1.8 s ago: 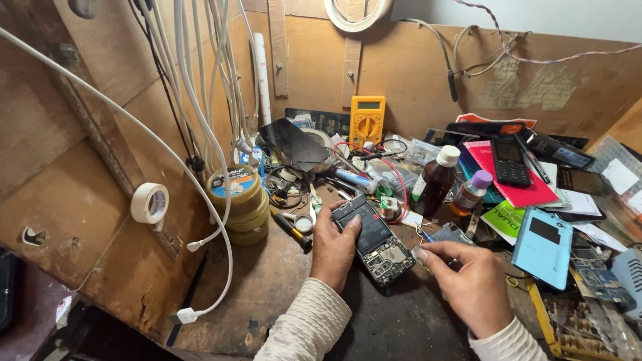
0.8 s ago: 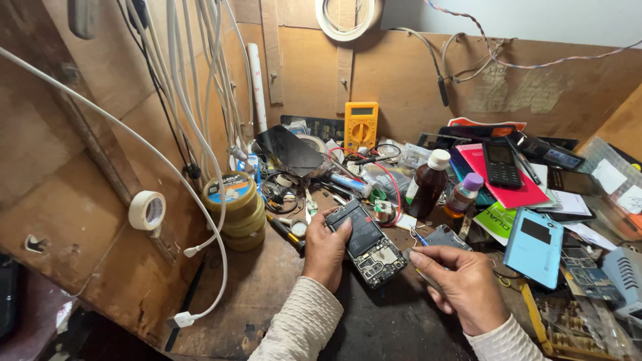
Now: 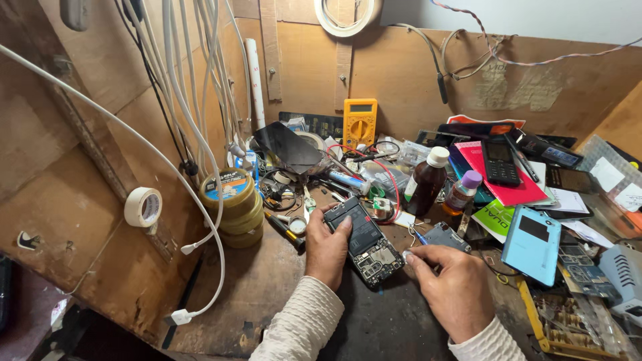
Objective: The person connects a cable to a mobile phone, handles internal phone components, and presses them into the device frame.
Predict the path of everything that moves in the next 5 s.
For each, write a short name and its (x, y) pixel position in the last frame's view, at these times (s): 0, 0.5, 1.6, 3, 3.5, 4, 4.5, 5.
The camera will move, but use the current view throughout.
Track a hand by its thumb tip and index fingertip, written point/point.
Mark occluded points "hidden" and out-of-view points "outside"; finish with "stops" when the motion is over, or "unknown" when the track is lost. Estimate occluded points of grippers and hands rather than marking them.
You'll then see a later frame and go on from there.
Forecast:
opened smartphone with exposed battery and board: (363, 242) (361, 240) (370, 235) (359, 259) (358, 259) (358, 255) (369, 247) (368, 243)
flat white and yellow pry tool: (413, 262) (424, 277) (438, 258) (406, 263) (392, 275) (422, 262) (418, 259) (417, 270)
left hand: (349, 219)/(339, 205) (345, 217)/(337, 205) (351, 222)/(340, 216) (372, 282)/(342, 241) (367, 280)/(339, 239) (367, 277)/(341, 242) (373, 275)/(346, 239) (379, 269)/(352, 218)
right hand: (410, 257)/(416, 254) (414, 257)/(410, 256) (411, 250)/(418, 253) (388, 258)/(381, 254) (377, 269)/(374, 259) (419, 248)/(414, 268) (417, 250)/(412, 264) (403, 257)/(407, 253)

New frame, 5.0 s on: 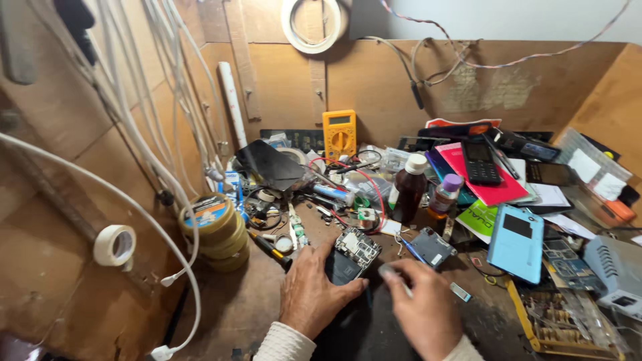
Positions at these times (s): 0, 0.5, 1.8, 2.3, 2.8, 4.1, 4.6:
opened smartphone with exposed battery and board: (350, 259) (349, 264) (341, 285) (341, 285) (341, 285) (348, 273) (328, 247)
metal tweezers: hidden hidden hidden hidden hidden (414, 256) (405, 223)
left hand: (363, 284)/(333, 234) (363, 283)/(333, 238) (287, 213)/(294, 203) (290, 214)/(283, 206) (283, 201)/(280, 195) (352, 272)/(324, 254) (318, 240)/(314, 229)
right hand: (387, 269)/(391, 264) (385, 267)/(388, 259) (387, 270)/(390, 259) (373, 275)/(376, 264) (375, 274)/(379, 264) (397, 259)/(405, 256) (396, 232)/(391, 239)

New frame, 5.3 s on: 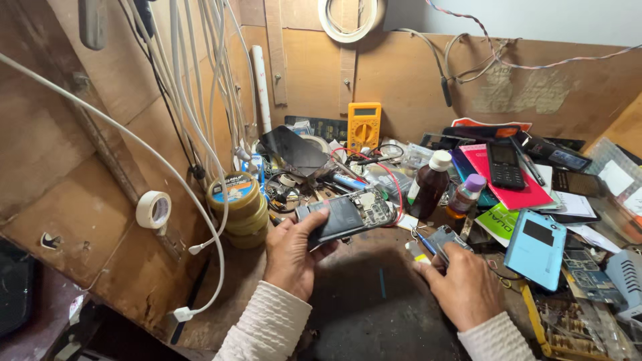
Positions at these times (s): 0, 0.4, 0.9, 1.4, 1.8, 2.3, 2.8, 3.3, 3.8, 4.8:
opened smartphone with exposed battery and board: (346, 218) (357, 232) (370, 229) (355, 222) (352, 223) (355, 223) (359, 224) (364, 228) (364, 227) (367, 231)
metal tweezers: (442, 256) (436, 244) (436, 244) (399, 249) (394, 257) (400, 244) (402, 247) (399, 249) (401, 248) (400, 253)
left hand: (321, 211)/(316, 208) (336, 208)/(332, 208) (330, 198)/(375, 202) (314, 197)/(363, 197) (312, 200)/(362, 195) (314, 198)/(366, 196) (319, 198)/(371, 191) (329, 200)/(379, 200) (329, 200)/(379, 201) (339, 202)/(389, 208)
right hand: (415, 264)/(442, 265) (415, 239)/(411, 262) (412, 241)/(412, 255) (406, 256)/(407, 256) (399, 258)/(397, 253) (408, 249)/(408, 246) (409, 247)/(411, 250) (405, 251)/(408, 248) (410, 252)/(414, 248) (410, 261)/(407, 253)

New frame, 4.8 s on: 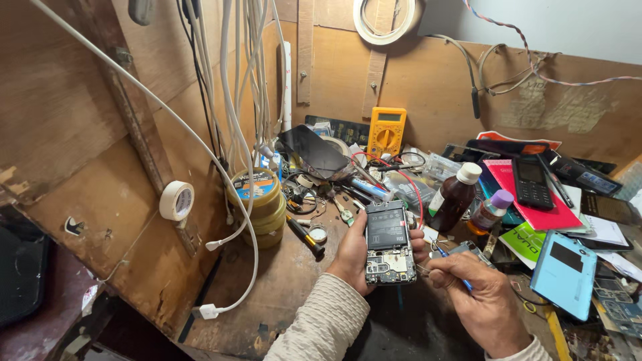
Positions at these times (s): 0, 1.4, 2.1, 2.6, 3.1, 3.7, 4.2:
metal tweezers: (423, 268) (427, 277) (427, 280) (427, 280) (423, 276) (431, 267) (443, 273)
left hand: (360, 209)/(412, 220) (357, 208)/(410, 217) (360, 207)/(410, 219) (361, 208)/(412, 219) (364, 209)/(411, 220) (355, 206)/(405, 216) (353, 206)/(402, 210)
right hand: (434, 277)/(431, 268) (441, 285)/(439, 274) (441, 287)/(437, 278) (435, 284)/(430, 291) (436, 286)/(429, 277) (445, 278)/(440, 273) (418, 279)/(424, 258)

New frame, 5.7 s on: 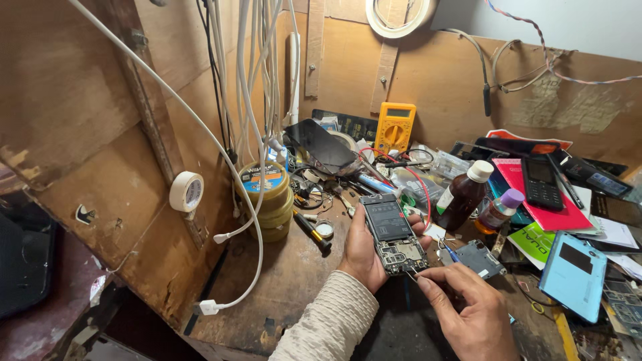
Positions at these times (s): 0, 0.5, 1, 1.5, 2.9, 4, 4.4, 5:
metal tweezers: (414, 276) (411, 273) (411, 272) (412, 271) (443, 243) hidden hidden hidden
right hand: (422, 282)/(423, 273) (415, 279)/(419, 270) (415, 283)/(420, 272) (416, 282)/(421, 270) (426, 277)/(435, 253) (424, 261)/(418, 246) (413, 277)/(417, 252) (416, 272)/(420, 250)

